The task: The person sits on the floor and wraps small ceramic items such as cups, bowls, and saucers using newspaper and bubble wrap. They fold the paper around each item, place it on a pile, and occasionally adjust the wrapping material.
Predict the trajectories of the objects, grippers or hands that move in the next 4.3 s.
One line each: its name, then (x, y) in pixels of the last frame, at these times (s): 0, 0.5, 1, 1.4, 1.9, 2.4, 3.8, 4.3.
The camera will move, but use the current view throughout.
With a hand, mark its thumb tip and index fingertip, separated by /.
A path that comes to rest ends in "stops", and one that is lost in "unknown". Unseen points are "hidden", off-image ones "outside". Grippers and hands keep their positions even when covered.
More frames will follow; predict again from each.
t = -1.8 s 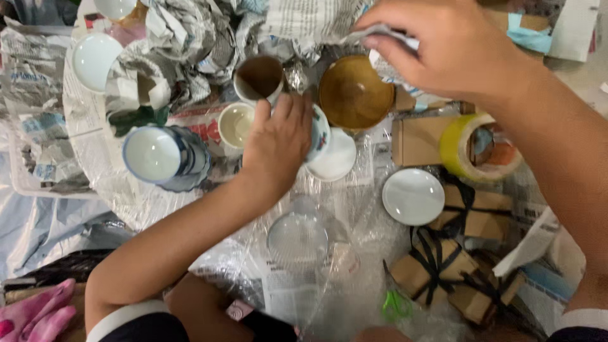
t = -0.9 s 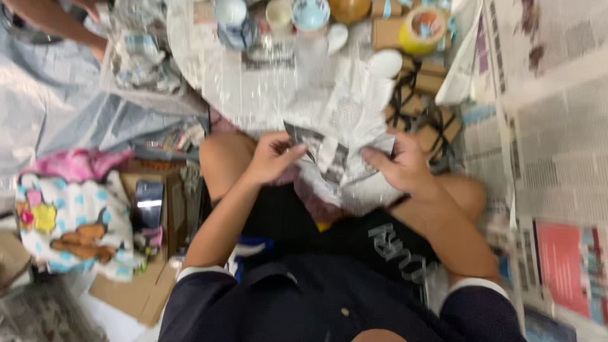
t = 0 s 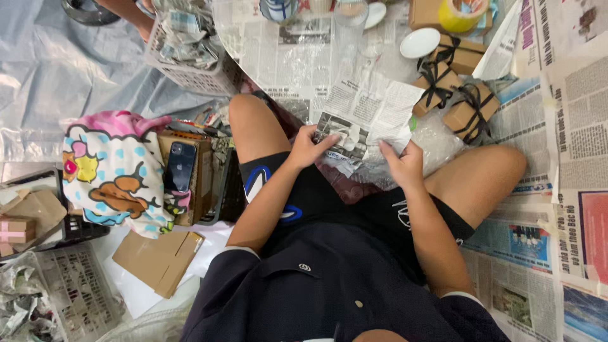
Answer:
black-and-white newspaper sheet: (366, 122) (362, 110) (372, 122) (364, 139) (360, 158) (362, 154) (361, 155) (366, 156)
left hand: (337, 137)/(338, 135) (335, 129)/(337, 128) (335, 137)/(338, 129) (327, 135)/(333, 127) (316, 131)/(322, 140) (332, 128)/(330, 121) (342, 150)/(343, 143) (340, 147)/(339, 142)
right hand: (382, 144)/(384, 135) (384, 143)/(386, 134) (396, 139)/(397, 132) (400, 142)/(401, 134) (401, 153)/(398, 160) (405, 153)/(393, 153) (371, 154)/(373, 147) (397, 146)/(399, 140)

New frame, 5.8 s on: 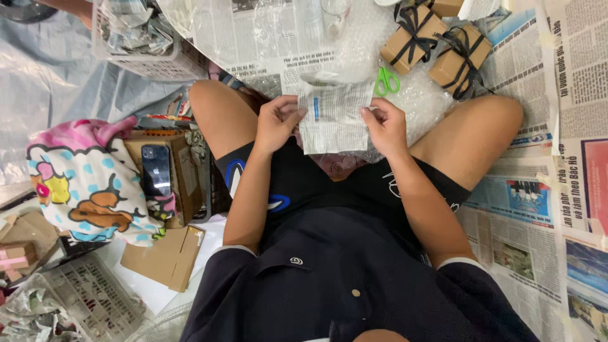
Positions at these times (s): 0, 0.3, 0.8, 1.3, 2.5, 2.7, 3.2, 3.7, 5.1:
black-and-white newspaper sheet: (334, 118) (331, 123) (334, 128) (332, 141) (334, 132) (330, 127) (328, 136) (333, 139) (334, 128)
left hand: (304, 111)/(304, 105) (293, 112)/(302, 110) (308, 112)/(305, 98) (321, 122)/(316, 98) (304, 132)/(322, 125) (302, 128)/(318, 129) (324, 128)/(326, 120) (323, 135)/(325, 128) (323, 125)/(325, 115)
right hand: (361, 109)/(361, 105) (367, 109)/(358, 115) (370, 105)/(367, 103) (341, 132)/(344, 126) (358, 113)/(347, 113) (351, 122)/(345, 101) (340, 130)/(337, 120) (342, 131)/(345, 114) (342, 126)/(342, 113)

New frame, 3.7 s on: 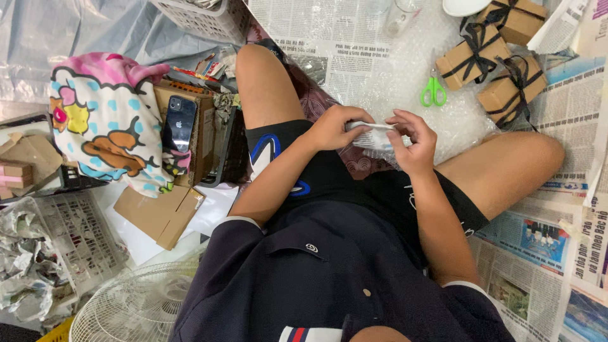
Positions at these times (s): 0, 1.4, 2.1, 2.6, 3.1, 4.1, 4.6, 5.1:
black-and-white newspaper sheet: (376, 136) (380, 125) (178, 15) hidden hidden hidden hidden hidden
left hand: (368, 130)/(372, 122) (370, 119)/(375, 110) (182, 20)/(170, 17) outside outside outside outside outside
right hand: (388, 130)/(396, 114) (389, 125)/(392, 112) (357, 120)/(353, 95) (357, 95)/(350, 75) outside outside unknown

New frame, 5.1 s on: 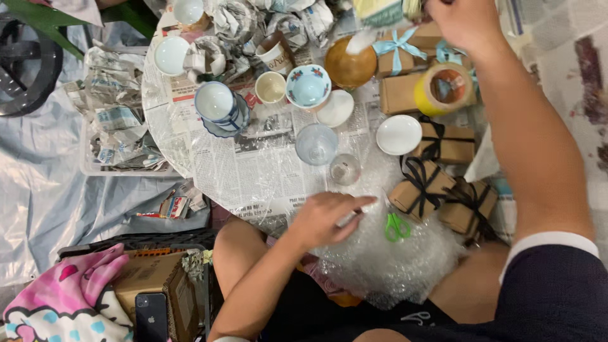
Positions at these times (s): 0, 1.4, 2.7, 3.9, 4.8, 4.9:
tall ribbed clear glass: (316, 143) (316, 143) hidden (283, 89) stops
small clear glass: (344, 169) (344, 169) (344, 169) (353, 173) (289, 124) (288, 124)
newspaper-wrapped stack of cups: (385, 11) (363, 261) (359, 272) (310, 225) (281, 217) (282, 220)
left hand: (357, 216)/(371, 199) (347, 290)/(376, 255) (342, 293)/(371, 254) (315, 246)/(304, 198) (304, 228)/(279, 188) (305, 227)/(278, 187)
right hand: (436, 15)/(441, 12) (346, 201)/(357, 159) unknown

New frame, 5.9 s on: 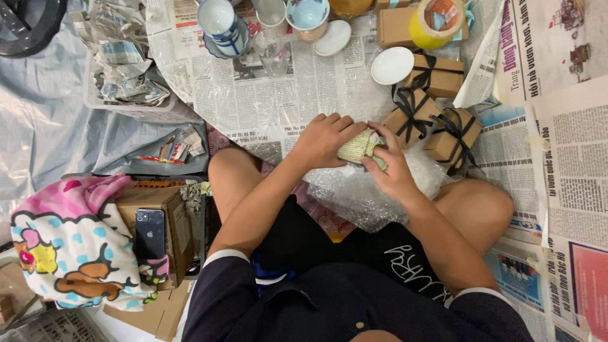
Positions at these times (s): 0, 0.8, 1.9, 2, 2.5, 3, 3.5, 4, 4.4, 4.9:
newspaper-wrapped stack of cups: (355, 146) (296, 109) (261, 111) stops
green and yellow newspaper piece: hidden (361, 164) (363, 183) (355, 183) (343, 176) (337, 173) (340, 175) (363, 164) (355, 168) (358, 160)
small white cup: hidden hidden hidden hidden hidden hidden hidden (330, 162) (325, 157) (305, 140)
left hand: (349, 163)/(365, 124) (308, 116)/(285, 91) (284, 134)/(265, 115) (324, 173)/(333, 148) (335, 187)/(340, 155) (348, 185)/(331, 155) (351, 189)/(343, 164) (336, 168)/(334, 147) (337, 167)/(327, 141) (318, 144)/(308, 129)
right hand: (365, 160)/(363, 155) (373, 170)/(372, 166) (370, 190)/(373, 185) (363, 195)/(366, 191) (362, 187)/(371, 185) (356, 184)/(363, 175) (358, 183)/(363, 181) (355, 179)/(369, 153) (360, 167)/(358, 158) (374, 161)/(373, 149)

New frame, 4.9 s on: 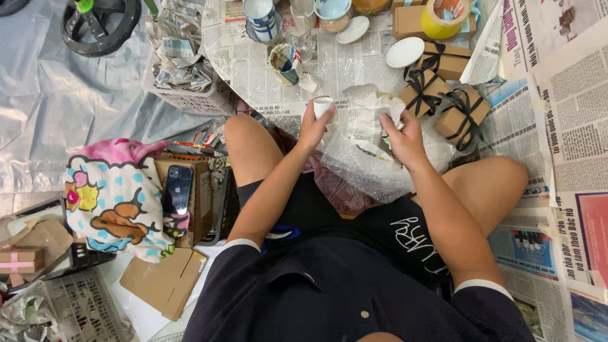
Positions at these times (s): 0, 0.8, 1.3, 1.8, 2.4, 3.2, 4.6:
green and yellow newspaper piece: (369, 119) (373, 128) (368, 130) (352, 106) (354, 122) stops
left hand: (334, 110)/(326, 101) (320, 111)/(308, 89) (339, 121)/(338, 104) (331, 109)/(335, 104) (343, 123)/(344, 108) (344, 131)/(342, 118) (327, 132)/(339, 122)
right hand: (383, 118)/(383, 110) (375, 124)/(375, 120) (375, 124)/(375, 120) (357, 144)/(364, 126) (367, 129)/(372, 118) (365, 134)/(380, 104) (387, 124)/(378, 119)

